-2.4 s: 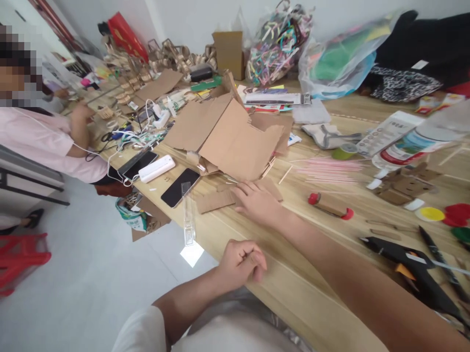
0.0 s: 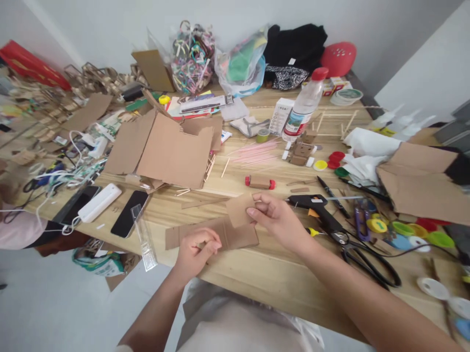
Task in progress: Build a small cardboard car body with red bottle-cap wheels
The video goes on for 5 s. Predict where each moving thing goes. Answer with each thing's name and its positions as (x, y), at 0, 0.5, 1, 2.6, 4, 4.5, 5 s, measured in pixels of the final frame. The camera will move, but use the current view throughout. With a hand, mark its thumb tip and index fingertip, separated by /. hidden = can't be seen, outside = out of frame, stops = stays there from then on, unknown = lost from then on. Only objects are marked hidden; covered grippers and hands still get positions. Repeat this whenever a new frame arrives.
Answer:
small cardboard square: (241, 209) (257, 229) (266, 243) (318, 229) (383, 245) (409, 256) (424, 276)
black scissors: (358, 255) (358, 255) (358, 255) (363, 322) (387, 296) (400, 300) (416, 312)
left hand: (221, 238)/(216, 256) (236, 230)/(230, 237) (256, 248)/(252, 249) (314, 236)/(293, 232) (379, 254)/(342, 232) (409, 270)/(357, 246) (403, 281)/(366, 263)
right hand: (240, 210)/(242, 208) (253, 229)/(251, 229) (264, 250)/(262, 250) outside/(319, 330) (414, 308)/(354, 299) (423, 309)/(369, 306) (423, 301)/(374, 308)

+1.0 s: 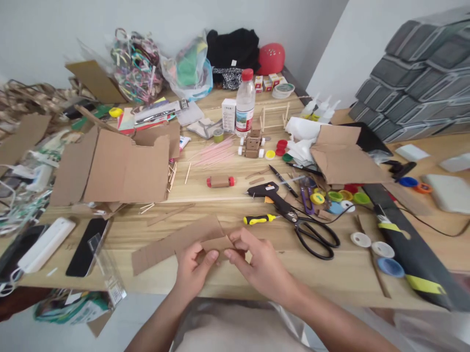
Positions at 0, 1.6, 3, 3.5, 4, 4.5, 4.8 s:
small cardboard square: (218, 243) (248, 221) (297, 222) (315, 226) (328, 239) (317, 222) (281, 203)
black scissors: (307, 231) (305, 290) (316, 262) (325, 262) (338, 268) (356, 251) (338, 250)
left hand: (217, 249)/(220, 249) (255, 226)/(245, 225) (304, 228)/(283, 215) (325, 236)/(295, 224) (326, 246)/(303, 237) (322, 213)/(291, 218) (281, 199)/(261, 204)
right hand: (225, 249)/(224, 249) (328, 315)/(280, 308) (325, 268)/(300, 271) (333, 266)/(312, 273) (335, 259)/(316, 273) (384, 251)/(326, 262) (364, 265)/(299, 257)

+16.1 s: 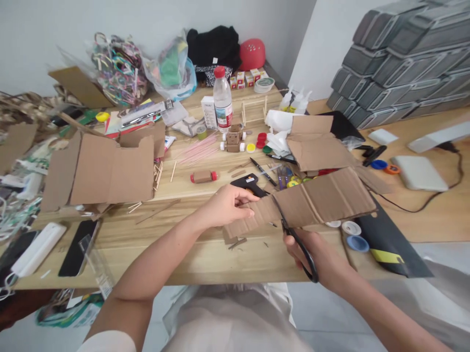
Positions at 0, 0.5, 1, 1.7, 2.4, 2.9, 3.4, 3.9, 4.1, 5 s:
long cardboard strip: (308, 202) (299, 200) (297, 208) stops
black scissors: (291, 237) (295, 240) (298, 232) (241, 213) (233, 234) (241, 239) (247, 233) (255, 233) (257, 235) (262, 248)
short cardboard rectangle: hidden (258, 220) (254, 227) (204, 191) (208, 183) (211, 178) (220, 180) (235, 188) (237, 190) (244, 205)
left hand: (256, 216)/(263, 206) (261, 222)/(266, 209) (247, 222)/(261, 215) (220, 204)/(217, 209) (225, 197)/(214, 203) (233, 192)/(220, 200) (243, 194)/(227, 201) (257, 207)/(238, 212) (260, 208)/(241, 215) (259, 197)/(245, 207)
right hand: (272, 229)/(295, 254) (280, 235)/(298, 257) (279, 234)/(283, 247) (215, 216)/(227, 228) (225, 236)/(232, 244) (237, 242)/(234, 246) (241, 243)/(246, 245) (247, 239)/(248, 243) (244, 233)/(251, 245) (255, 247)/(251, 252)

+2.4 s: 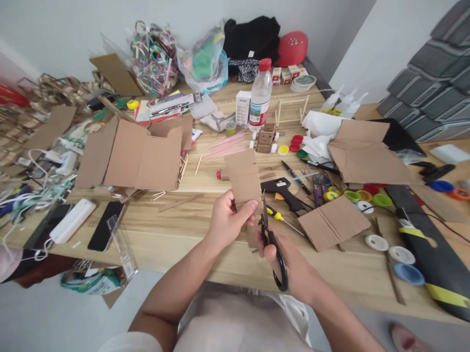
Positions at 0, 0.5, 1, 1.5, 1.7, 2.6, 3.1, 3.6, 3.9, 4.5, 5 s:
black scissors: (269, 240) (277, 247) (286, 242) (295, 244) (294, 245) (302, 260) (303, 259) (306, 261) (307, 260) (310, 253) (309, 250)
short cardboard rectangle: (245, 182) (249, 177) (259, 180) (275, 192) (278, 193) (285, 211) (288, 213) (286, 212) (285, 212) (287, 222) (287, 229)
left hand: (266, 200)/(247, 204) (276, 196)/(255, 202) (288, 200)/(262, 204) (303, 216)/(274, 217) (308, 218)/(276, 220) (309, 205)/(282, 213) (311, 209)/(283, 218) (310, 206)/(283, 214) (308, 208)/(282, 216) (310, 219)/(284, 226) (313, 225)/(281, 234)
right hand: (266, 242)/(262, 250) (279, 251)/(264, 252) (286, 253)/(278, 253) (292, 250)/(280, 251) (284, 241)/(282, 254) (301, 260)/(282, 261) (306, 264)/(283, 264) (312, 263)/(287, 271) (315, 263)/(291, 272) (313, 259)/(288, 268) (314, 252)/(287, 265)

